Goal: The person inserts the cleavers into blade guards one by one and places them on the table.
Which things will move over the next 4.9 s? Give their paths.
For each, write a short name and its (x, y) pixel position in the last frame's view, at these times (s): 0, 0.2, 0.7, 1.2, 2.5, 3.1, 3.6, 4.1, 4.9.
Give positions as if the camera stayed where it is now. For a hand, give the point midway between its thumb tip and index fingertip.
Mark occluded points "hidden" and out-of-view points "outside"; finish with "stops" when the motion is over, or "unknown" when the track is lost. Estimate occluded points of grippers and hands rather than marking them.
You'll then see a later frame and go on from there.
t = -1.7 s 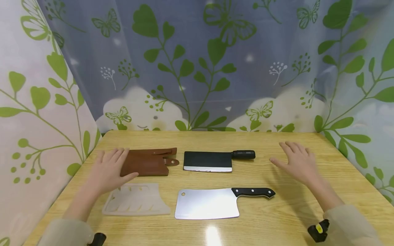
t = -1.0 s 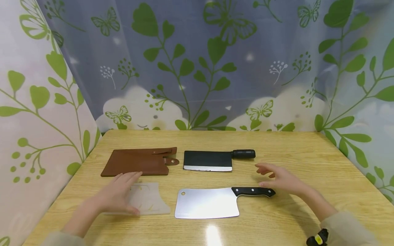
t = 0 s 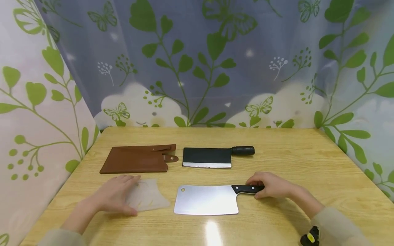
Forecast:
silver cleaver with riveted black handle: (217, 198) (219, 197) (220, 196) (223, 185) (229, 167) (229, 167) (228, 166) (229, 168) (230, 175)
translucent white plastic blade guard: (135, 196) (136, 196) (137, 193) (144, 186) (165, 181) stops
left hand: (143, 190) (142, 190) (143, 189) (151, 181) (170, 177) stops
right hand: (247, 187) (249, 185) (247, 183) (252, 177) (260, 166) (260, 166) (259, 166) (260, 167) (263, 171)

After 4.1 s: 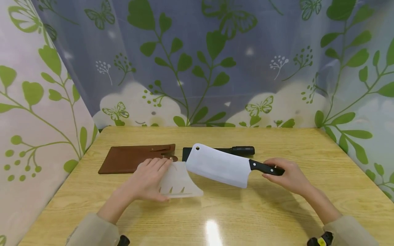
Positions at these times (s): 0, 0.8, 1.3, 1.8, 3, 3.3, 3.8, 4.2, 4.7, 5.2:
silver cleaver with riveted black handle: (229, 168) (230, 175) (229, 181) (226, 181) (225, 179) (226, 181) stops

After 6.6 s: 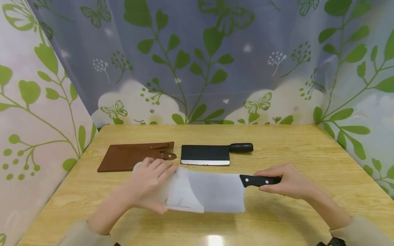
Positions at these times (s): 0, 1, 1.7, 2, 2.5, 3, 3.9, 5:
silver cleaver with riveted black handle: (219, 191) (195, 186) (188, 185) (182, 185) (176, 191) (175, 193) stops
translucent white plastic blade guard: (166, 188) (179, 185) (176, 185) (168, 186) (162, 193) (162, 194) stops
left hand: (176, 183) (189, 180) (186, 180) (178, 183) (173, 188) (173, 190) (146, 159) (145, 156)
right hand: (252, 179) (230, 176) (223, 175) (222, 176) (217, 180) (215, 182) (239, 159) (234, 148)

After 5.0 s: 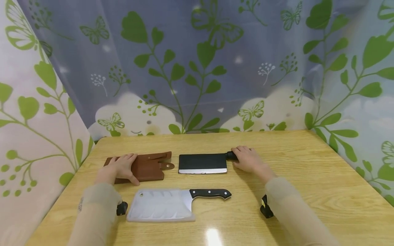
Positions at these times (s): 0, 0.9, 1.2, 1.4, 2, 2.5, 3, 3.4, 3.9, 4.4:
black-bladed cleaver: (210, 162) (213, 166) (217, 168) (220, 167) (227, 168) (224, 171) (222, 174) (225, 175) (236, 166) (235, 167)
brown leather blade sheath: (137, 167) (133, 172) (133, 168) (138, 165) (155, 168) (161, 170) (172, 172) (178, 174) (188, 175) (184, 176)
left hand: (142, 166) (139, 169) (139, 165) (145, 163) (160, 167) (165, 169) (174, 170) (180, 171) (189, 174) (186, 174)
right hand: (231, 154) (232, 163) (237, 162) (240, 162) (248, 163) (246, 164) (239, 165) (234, 165) (230, 165) (231, 167)

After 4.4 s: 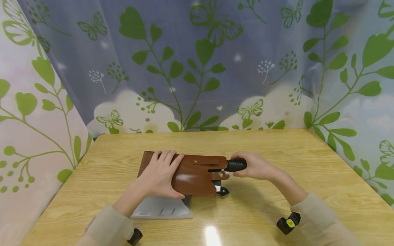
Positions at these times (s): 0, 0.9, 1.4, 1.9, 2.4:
black-bladed cleaver: (233, 165) (230, 163) (230, 160) (226, 161) (214, 156)
brown leather blade sheath: (182, 174) (179, 175) (181, 174) (178, 174) (170, 167)
left hand: (185, 172) (182, 173) (184, 172) (182, 172) (174, 165)
right hand: (230, 165) (227, 162) (222, 160) (220, 161) (211, 155)

